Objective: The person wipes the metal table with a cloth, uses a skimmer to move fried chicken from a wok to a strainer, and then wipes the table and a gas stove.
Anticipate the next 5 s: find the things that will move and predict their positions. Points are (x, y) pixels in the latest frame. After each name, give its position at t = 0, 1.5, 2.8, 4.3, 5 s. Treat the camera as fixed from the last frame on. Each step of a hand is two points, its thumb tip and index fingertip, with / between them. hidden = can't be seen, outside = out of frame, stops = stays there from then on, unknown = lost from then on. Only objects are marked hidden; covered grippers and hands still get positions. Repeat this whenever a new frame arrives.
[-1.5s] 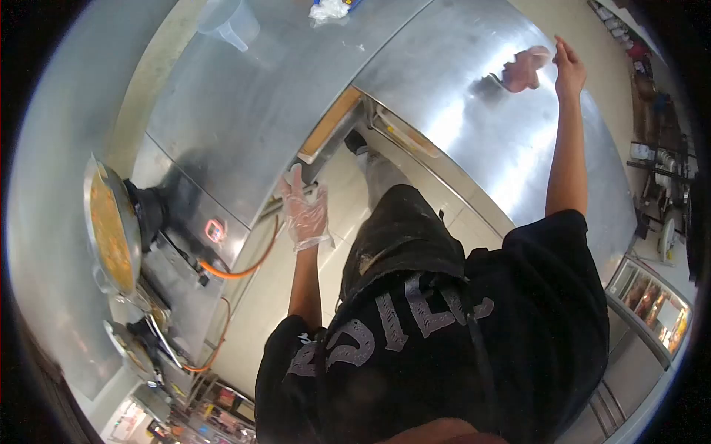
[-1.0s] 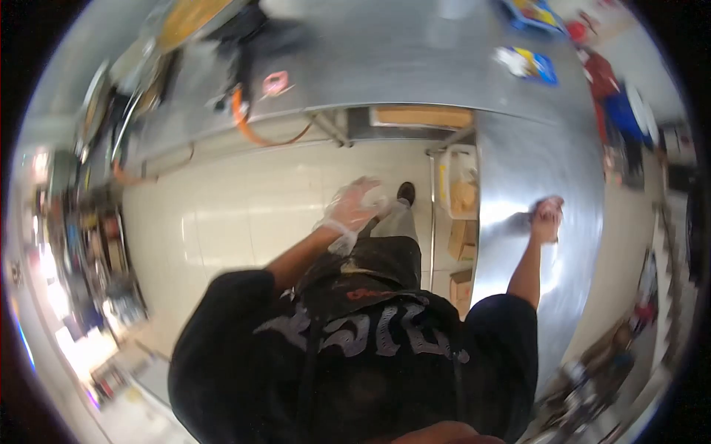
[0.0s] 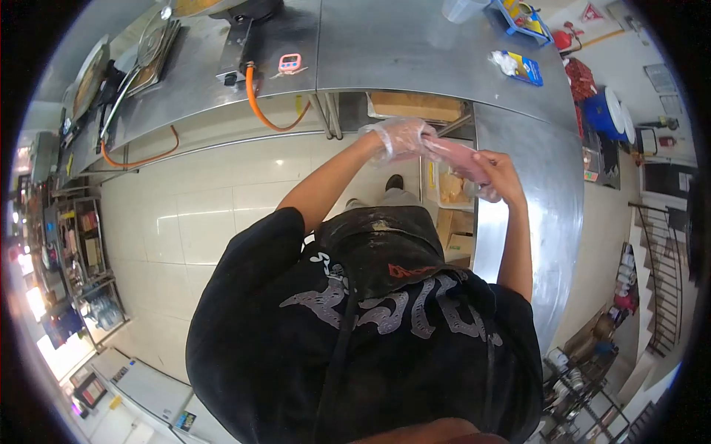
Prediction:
pink cloth: (461, 159) (581, 160) (509, 239) (524, 285) (519, 184)
left hand: (433, 164)/(431, 144) (446, 107)/(437, 110) (436, 94)/(431, 97) (534, 167)/(524, 166) (539, 135)/(531, 134)
right hand: (476, 156)/(471, 159) (585, 144)/(590, 145) (508, 218)/(513, 233) (523, 271)/(526, 284) (513, 171)/(525, 178)

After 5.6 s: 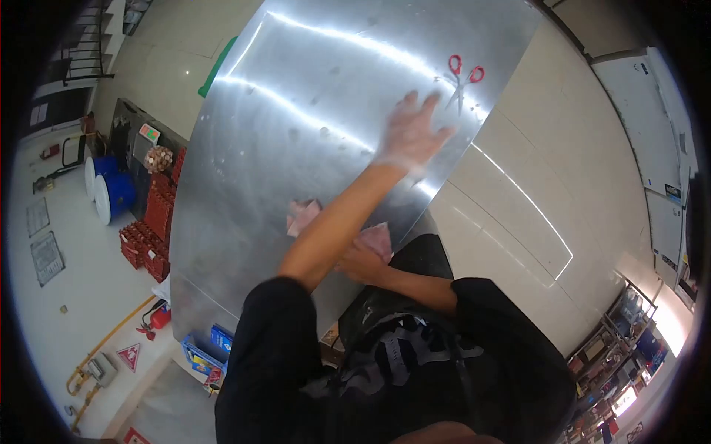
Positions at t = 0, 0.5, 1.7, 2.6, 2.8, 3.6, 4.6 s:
pink cloth: (358, 236) (323, 186) (242, 89) (228, 90) (194, 182) (244, 317) (202, 338)
red-handled scissors: (462, 81) (468, 58) (223, 333) (261, 362) (271, 370) (233, 353) (277, 374)
blue Aquaglove box: (222, 337) (222, 337) (222, 337) (222, 337) (222, 337) (223, 346) (263, 371)
left hand: (452, 130)/(436, 94) (481, 68)/(481, 54) (192, 331)/(199, 318) (235, 358)/(243, 346) (249, 368)/(253, 357) (226, 349)/(221, 360) (269, 365)/(268, 380)
right hand: (341, 268)/(333, 252) (383, 219)/(369, 205) (227, 99)/(227, 80) (215, 94)/(215, 75) (182, 193)/(180, 186) (264, 333)/(252, 332) (205, 340)/(201, 337)

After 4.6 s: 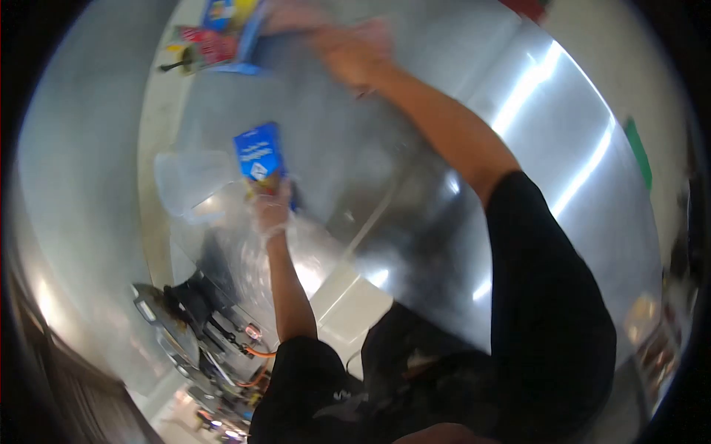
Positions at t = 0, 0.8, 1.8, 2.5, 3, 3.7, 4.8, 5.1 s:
pink cloth: (339, 31) (418, 260) (434, 317) (551, 372) (551, 378) (646, 338) (568, 394) (552, 379)
red-handled scissors: (264, 186) (303, 137) (337, 352) (387, 312) (425, 375) hidden (401, 397) (380, 399)
blue Aquaglove box: (262, 161) (315, 101) (324, 102) stops
left hand: (288, 181)/(248, 179) (322, 130)/(295, 122) (356, 342)/(352, 336) (404, 307)/(399, 307) (439, 368)/(433, 366) (396, 391)/(390, 388) (406, 385)/(405, 387) (378, 390)/(383, 390)
right hand: (336, 39)/(337, 26) (402, 286)/(405, 270) (427, 335)/(434, 328) (527, 381)/(540, 377) (535, 389)/(544, 385) (645, 330)/(648, 331) (570, 390)/(577, 389) (544, 376)/(554, 372)

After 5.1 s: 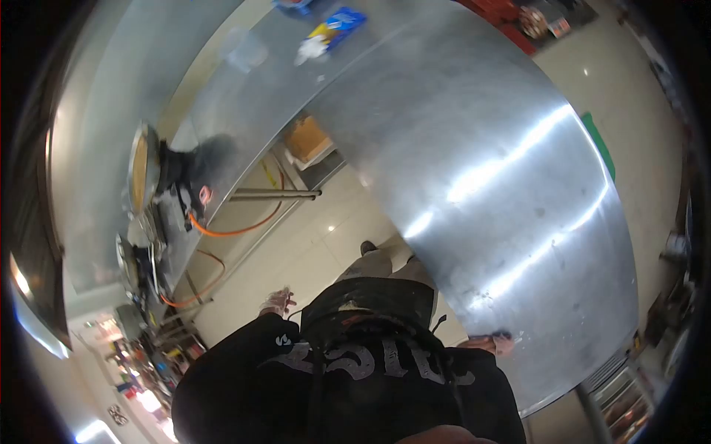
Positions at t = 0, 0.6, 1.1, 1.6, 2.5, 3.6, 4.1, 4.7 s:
pink cloth: (499, 342) (307, 196) (218, 148) (178, 274) (139, 296) hidden (133, 299) (133, 299)
red-handled scissors: (286, 302) hidden hidden hidden (241, 343) (201, 343) (181, 329) (195, 341)
small mesh skimmer: hidden hidden (148, 230) (148, 230) (148, 230) (146, 228) (104, 250) (126, 268)
left hand: (287, 285)/(293, 294) (262, 310)/(277, 313) (283, 325)/(297, 322) (287, 325)/(300, 320) (233, 343)/(241, 337) (195, 341)/(201, 338) (176, 326)/(181, 325) (190, 339)/(195, 336)
right hand: (488, 332)/(501, 334) (365, 178)/(382, 168) (275, 135)/(271, 129) (204, 256)/(203, 253) (150, 270)/(149, 265) (149, 238)/(149, 238) (109, 270)/(110, 264) (120, 271)/(121, 268)

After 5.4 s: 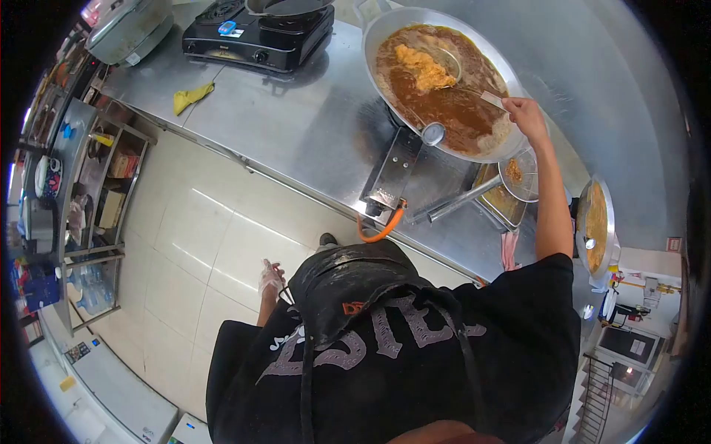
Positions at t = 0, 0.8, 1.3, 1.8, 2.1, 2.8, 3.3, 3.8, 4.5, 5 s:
small mesh skimmer: (441, 68) (486, 42) (484, 97) (436, 49) (452, 61) (448, 48) (498, 91) (473, 105) (464, 74) (468, 67)
fried chicken piece: hidden hidden hidden (430, 49) (442, 57) (424, 77) (424, 77) (424, 77) hidden hidden
left hand: (264, 259)/(281, 264) (272, 271)/(287, 277) (274, 283)/(288, 289) (271, 277)/(287, 281) (271, 273)/(288, 277) (278, 270)/(294, 275) (281, 268)/(292, 274) (278, 275)/(293, 279) stops
right hand: (503, 101)/(503, 107) (546, 94)/(547, 91) (504, 101)/(504, 102) (491, 83)/(491, 92) (506, 87)/(509, 90) (520, 114)/(516, 104) (535, 129)/(535, 128) (494, 110)/(498, 122) (520, 112)/(520, 114) (529, 119)/(525, 113)

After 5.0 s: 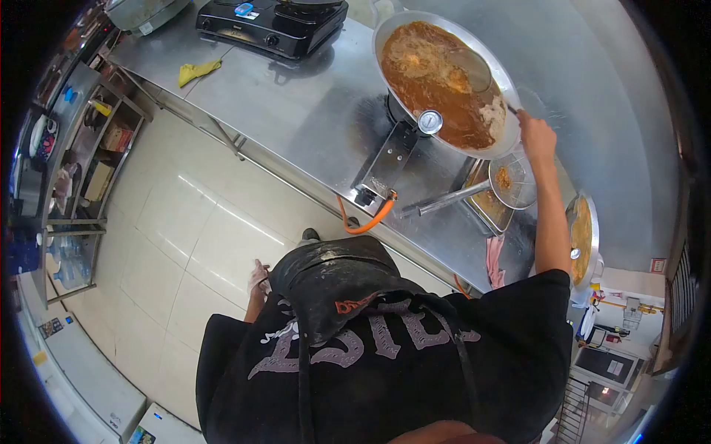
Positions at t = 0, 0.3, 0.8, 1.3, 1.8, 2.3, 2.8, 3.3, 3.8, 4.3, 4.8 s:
pink cloth: (495, 260) (495, 260) (495, 260) (495, 260) (495, 260) (495, 260) (495, 260) (495, 260) (557, 259) (583, 291) (554, 293)
red-handled scissors: hidden hidden hidden hidden hidden (261, 267) (264, 268) (279, 248) (335, 271) (363, 285) (345, 308)
small mesh skimmer: (470, 71) (500, 63) (485, 124) (491, 96) (515, 114) (556, 122) (522, 170) (507, 170) stops
left hand: (257, 258)/(269, 266) (257, 257)/(271, 265) (258, 255)/(267, 263) (247, 247)/(258, 258) (257, 249)/(266, 259) (254, 245)/(267, 257) (256, 246)/(270, 260) (278, 219)/(287, 232) (340, 243)/(344, 258) (368, 261)/(369, 274) (346, 285)/(352, 297)
right hand: (524, 120)/(521, 114) (551, 122)/(548, 113) (556, 167)/(552, 173) (546, 170)/(545, 180) (553, 178)/(548, 181) (561, 182)/(561, 180) (511, 219)/(517, 213) (494, 244)/(498, 240) (506, 271)/(508, 271) (536, 275)/(533, 273) (514, 281)/(513, 276)

